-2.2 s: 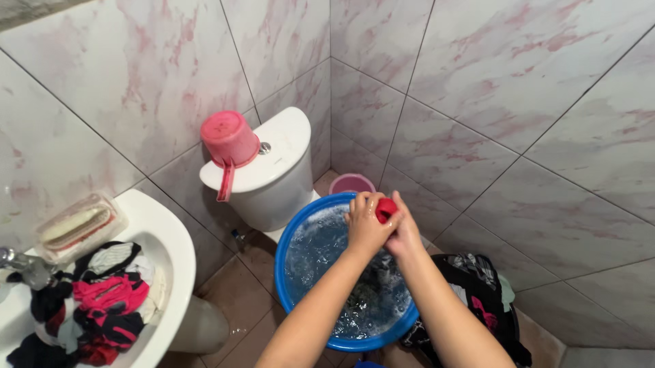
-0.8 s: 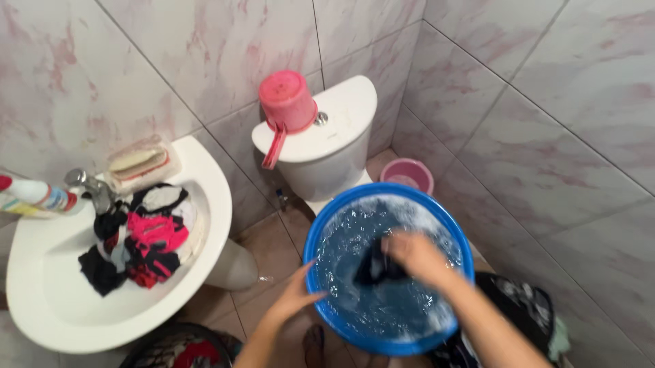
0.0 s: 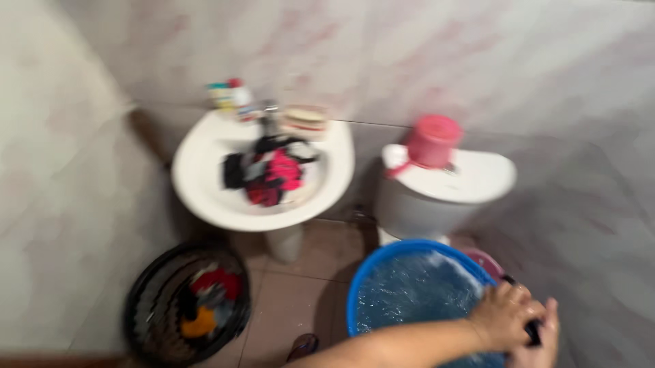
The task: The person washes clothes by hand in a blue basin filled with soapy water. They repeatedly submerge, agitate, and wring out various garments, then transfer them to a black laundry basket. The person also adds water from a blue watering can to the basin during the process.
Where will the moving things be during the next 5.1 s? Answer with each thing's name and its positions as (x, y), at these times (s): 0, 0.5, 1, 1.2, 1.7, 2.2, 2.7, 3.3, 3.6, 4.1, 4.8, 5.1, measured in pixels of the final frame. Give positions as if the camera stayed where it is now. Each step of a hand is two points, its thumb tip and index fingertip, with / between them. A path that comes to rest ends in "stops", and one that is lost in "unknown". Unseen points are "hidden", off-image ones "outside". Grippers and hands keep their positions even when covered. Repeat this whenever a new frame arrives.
small dark navy garment: (530, 329) (440, 268) (199, 262) (165, 270) hidden hidden hidden hidden hidden hidden hidden hidden
bunch of grey and red-black clothes: (258, 179) (258, 179) (258, 179) (265, 167) (323, 169) (453, 272) (415, 253) stops
pink and black printed jersey: (286, 172) (286, 172) (286, 172) (286, 172) (286, 172) (295, 173) (436, 198) (448, 292) (449, 269) stops
white garment: (313, 171) (313, 171) (313, 171) (313, 171) (313, 171) (313, 171) (313, 171) (316, 174) (364, 173) (465, 246) (469, 297) hidden
cream garment: (300, 194) (300, 194) (300, 194) (300, 194) (300, 194) (300, 194) (300, 194) (300, 194) (300, 194) (297, 180) (431, 229) (489, 311)
left hand: (537, 329)/(541, 317) (429, 239)/(437, 241) (191, 242)/(190, 236) (162, 262)/(150, 234) (263, 179)/(265, 159) (305, 171)/(302, 155) (396, 181)/(401, 152) (310, 193)/(306, 175) (350, 177)/(357, 168) (294, 183)/(307, 166) (411, 206)/(434, 193) (409, 227)/(429, 194)
right hand: (552, 307)/(529, 303) (459, 253)/(452, 249) (302, 193)/(299, 183) (264, 181)/(264, 159) (354, 168)/(359, 166) (454, 268)/(476, 251) (440, 177)/(437, 168) (428, 250)/(439, 237) (357, 209)/(391, 188) (465, 274)/(503, 270) (451, 238)/(441, 230) (489, 317)/(549, 320)

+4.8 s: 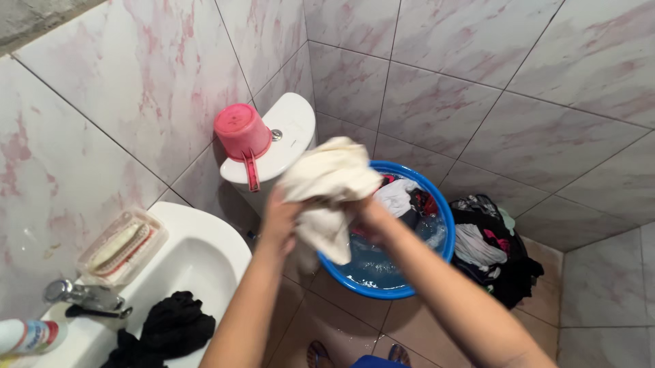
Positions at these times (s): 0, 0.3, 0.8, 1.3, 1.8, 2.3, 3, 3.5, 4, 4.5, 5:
cream garment: (327, 192) (394, 187) (402, 205) stops
small black garment: (133, 355) (133, 355) (135, 367) (238, 250) (317, 226) hidden hidden hidden hidden hidden hidden
black shorts: (177, 324) (177, 324) (177, 324) (177, 324) (187, 305) (313, 203) (407, 195) (413, 205) (432, 187) (429, 176) (386, 176)
left hand: (308, 199)/(302, 172) (313, 209)/(293, 175) (193, 347)/(167, 332) (240, 268)/(227, 247) (190, 313)/(179, 301) (299, 221)/(286, 198) (322, 169)/(317, 157) (388, 222)/(391, 195) (399, 170)/(403, 169) (420, 239)/(414, 224) (379, 148)/(388, 146)
right hand: (349, 182)/(333, 185) (404, 189)/(416, 154) (355, 234)/(355, 226) (263, 263)/(256, 228) (328, 234)/(322, 207) (340, 190)/(339, 190) (446, 168)/(449, 164) (411, 201)/(405, 202) (459, 156)/(452, 151) (395, 156)/(385, 157) (380, 164)/(370, 169)

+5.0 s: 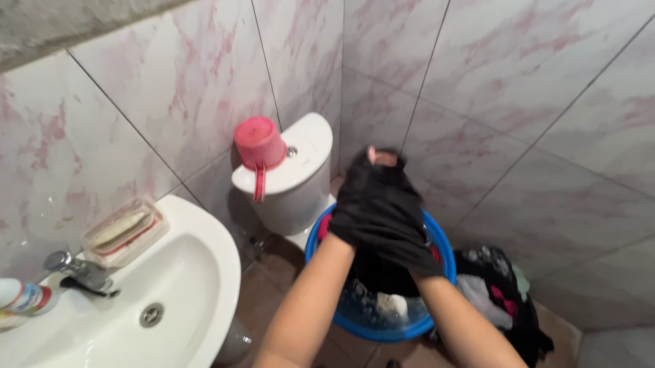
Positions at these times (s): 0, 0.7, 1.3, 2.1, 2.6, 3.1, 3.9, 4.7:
cream garment: (391, 306) (391, 306) (391, 306) (391, 306) (391, 306) (391, 306) (391, 306) (385, 279)
black shorts: (381, 220) (380, 260) (385, 261) (397, 257) (397, 270) (429, 233) (407, 223) (288, 333)
left hand: (383, 189)/(394, 189) (349, 290)/(358, 300) (357, 235)/(359, 211) (383, 296)/(382, 258) (366, 311)/(369, 293) (408, 259)/(393, 241) (364, 221)/(374, 217) (298, 321)/(288, 317)
right hand: (380, 206)/(371, 208) (411, 210)/(408, 213) (430, 261)/(430, 241) (392, 288)/(395, 268) (397, 293)/(399, 287) (448, 218)/(438, 221) (417, 210)/(404, 216) (393, 290)/(384, 278)

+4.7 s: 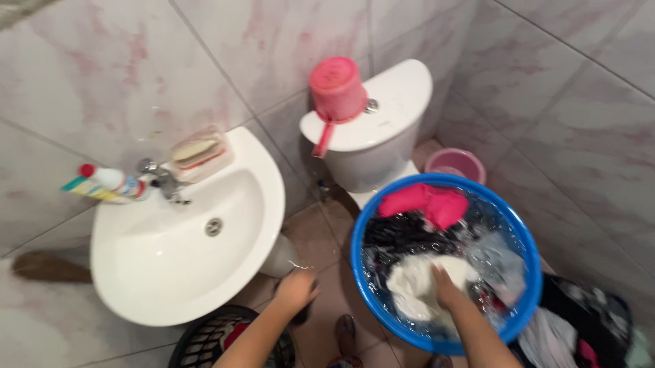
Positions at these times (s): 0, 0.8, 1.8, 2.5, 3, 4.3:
cream garment: (425, 284) (456, 308) (487, 275) (522, 285) (467, 290) hidden
small black garment: (404, 233) (404, 233) hidden hidden hidden (392, 255)
black shorts: (301, 305) (235, 366) hidden hidden hidden hidden
left hand: (319, 289)/(312, 282) (409, 315)/(398, 262) (424, 231)/(440, 234) (456, 235)/(488, 234) (485, 241)/(480, 237) (349, 293)/(348, 253)
right hand: (431, 297)/(427, 279) (463, 252)/(460, 263) (536, 255)/(502, 243) (574, 262)/(537, 247) (474, 310)/(468, 291) (412, 234)/(400, 227)

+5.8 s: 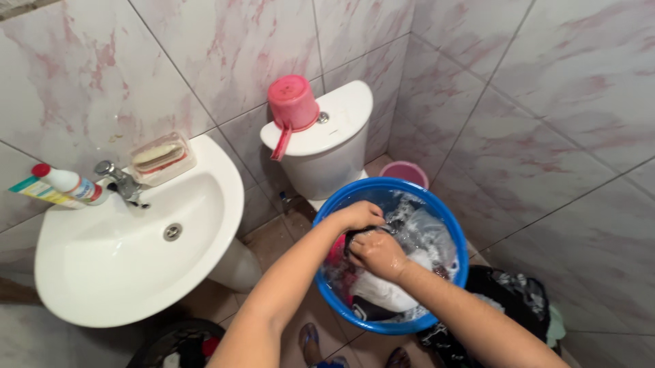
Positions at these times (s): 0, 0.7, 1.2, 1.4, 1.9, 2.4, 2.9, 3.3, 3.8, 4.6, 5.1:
pink and black printed jersey: (339, 256) (339, 256) (339, 256) (339, 256) (339, 256) (339, 256) (339, 256) (323, 258) (392, 197) (418, 253) (372, 239)
white garment: (387, 290) (369, 281) (431, 225) (463, 219) (472, 213) (388, 188) (191, 192) outside outside hidden hidden
small black garment: (358, 238) (214, 336) hidden hidden hidden hidden hidden hidden hidden hidden hidden
left hand: (382, 224)/(380, 222) (221, 327)/(220, 316) (404, 230)/(397, 194) (433, 210)/(437, 185) (430, 177)/(435, 172) (401, 187)/(393, 184) (202, 168)/(199, 168) (47, 305)/(17, 310) (380, 270)/(355, 222) (403, 236)/(398, 211) (374, 186)/(382, 186)
right hand: (351, 254)/(354, 250) (373, 266)/(379, 258) (486, 225)/(498, 224) (503, 239)/(496, 242) (485, 187)/(470, 183) (361, 223)/(356, 216) (337, 303)/(337, 295) (356, 251)/(355, 248) (428, 146)/(413, 149) (456, 212)/(454, 199) (397, 221)/(392, 215)

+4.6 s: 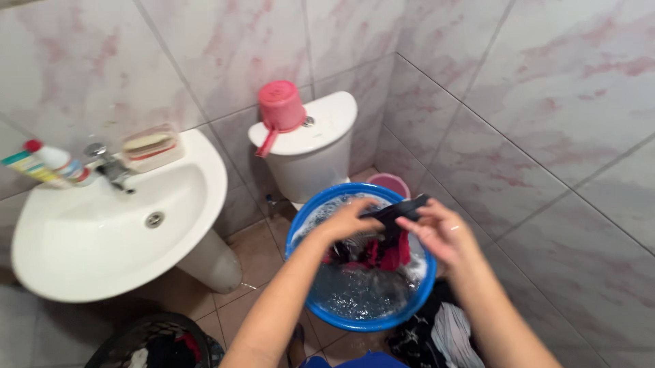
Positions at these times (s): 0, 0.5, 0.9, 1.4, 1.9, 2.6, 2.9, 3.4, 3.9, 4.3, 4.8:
pink and black printed jersey: (384, 235) (349, 222) (343, 238) (333, 207) (347, 192) (356, 226) (400, 218) (402, 243) (383, 253) (386, 258) (380, 248)
left hand: (376, 228)/(376, 206) (356, 180)/(363, 181) (345, 243)/(338, 236) (347, 219)/(351, 196) (361, 131)/(374, 122) (342, 219)/(363, 192) (372, 235)/(387, 216) (373, 250)/(379, 250) (360, 217)/(361, 207) (363, 229)/(350, 211) (308, 197)/(309, 195)
right hand: (424, 207)/(424, 196) (374, 215)/(370, 209) (371, 185)/(365, 188) (372, 169)/(368, 169) (355, 235)/(360, 232) (371, 178)/(372, 188) (422, 120)/(422, 135) (420, 181)/(429, 185) (405, 228)/(398, 229) (407, 230)/(401, 228) (441, 242)/(445, 241)

